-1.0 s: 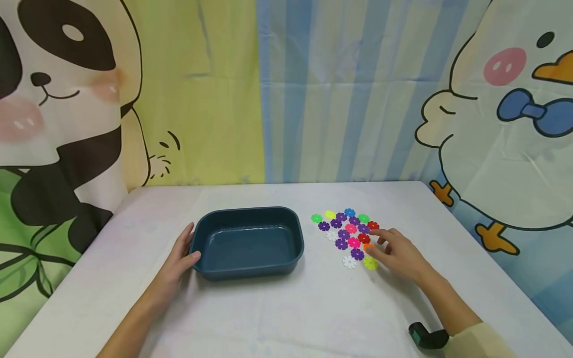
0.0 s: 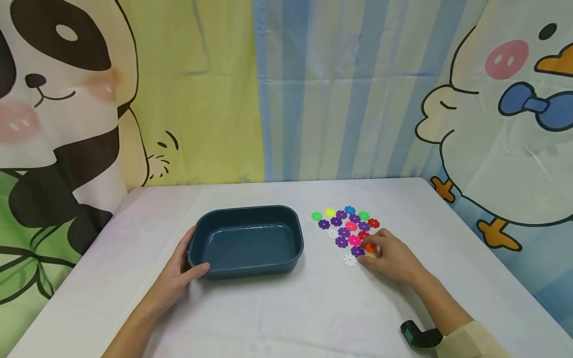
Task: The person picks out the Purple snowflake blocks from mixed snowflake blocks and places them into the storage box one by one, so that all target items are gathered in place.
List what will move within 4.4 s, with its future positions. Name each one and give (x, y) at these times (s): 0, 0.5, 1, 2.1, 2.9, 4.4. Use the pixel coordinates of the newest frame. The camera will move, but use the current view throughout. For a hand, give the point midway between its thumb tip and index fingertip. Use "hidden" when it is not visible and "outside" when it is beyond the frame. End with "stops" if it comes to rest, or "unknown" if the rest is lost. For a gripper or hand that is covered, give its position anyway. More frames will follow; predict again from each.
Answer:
purple snowflake block: (357, 252) (357, 252) (356, 253) (357, 255) (358, 247) (314, 211)
right hand: (358, 257) (357, 257) (358, 257) (357, 257) (360, 248) (317, 208)

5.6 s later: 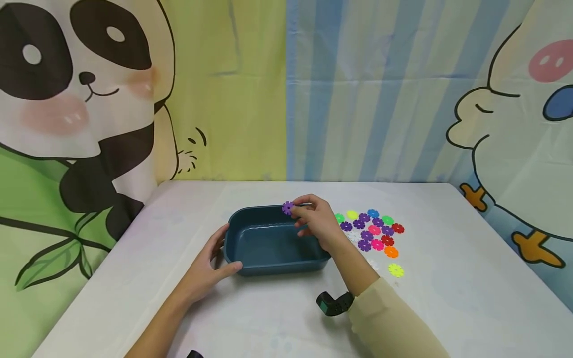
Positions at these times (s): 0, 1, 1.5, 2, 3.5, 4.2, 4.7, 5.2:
purple snowflake block: (288, 208) (269, 210) (259, 212) (248, 217) (248, 235) stops
right hand: (290, 206) (271, 210) (260, 210) (249, 217) (251, 233) (259, 222) (268, 213) (283, 205)

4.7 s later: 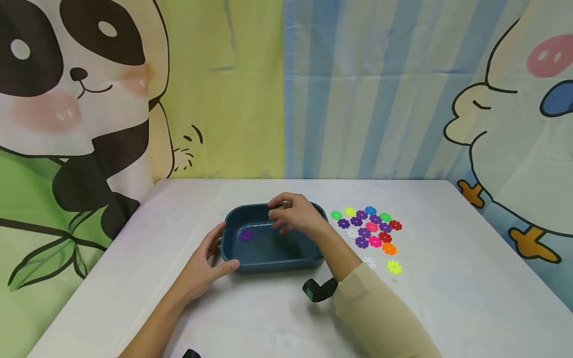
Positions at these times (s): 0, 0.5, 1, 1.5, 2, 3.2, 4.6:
right hand: (266, 211) (280, 203) (300, 201) (328, 197) (348, 197) (384, 208) (388, 225)

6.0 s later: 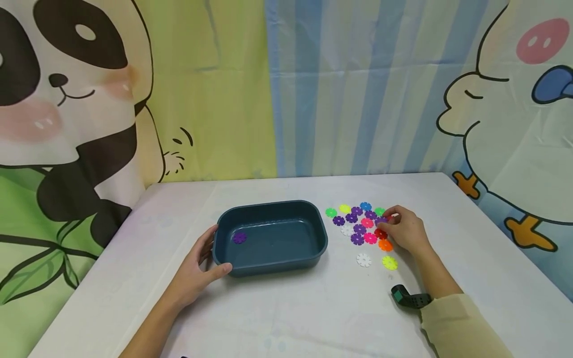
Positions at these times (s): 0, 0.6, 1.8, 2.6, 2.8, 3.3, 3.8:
purple snowflake block: (381, 222) (383, 219) (384, 204) (374, 197) (371, 197) (364, 192) (351, 190)
right hand: (380, 221) (380, 220) (386, 201) (376, 195) (373, 194) (365, 190) (354, 188)

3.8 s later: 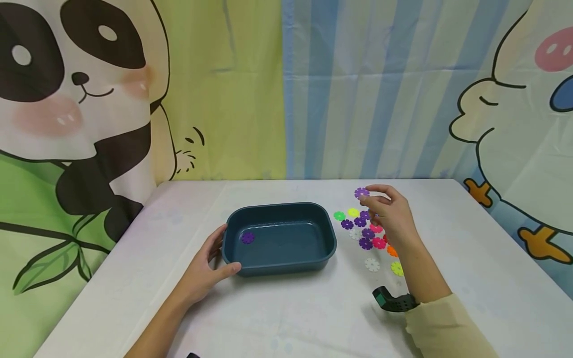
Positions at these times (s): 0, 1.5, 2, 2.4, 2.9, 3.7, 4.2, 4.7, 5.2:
purple snowflake block: (362, 193) (330, 191) (318, 193) (308, 195) (296, 198) (277, 206) (267, 213) (261, 225) (262, 235)
right hand: (364, 191) (331, 190) (318, 192) (308, 194) (296, 197) (275, 206) (265, 214) (258, 226) (261, 235)

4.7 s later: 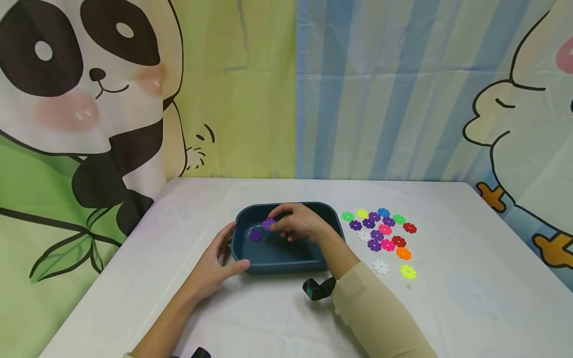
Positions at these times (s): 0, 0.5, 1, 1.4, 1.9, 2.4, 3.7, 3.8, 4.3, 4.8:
right hand: (266, 224) (270, 233) (270, 230) (268, 225) (272, 225) (279, 222) (304, 219) (306, 219) (315, 219) (327, 215)

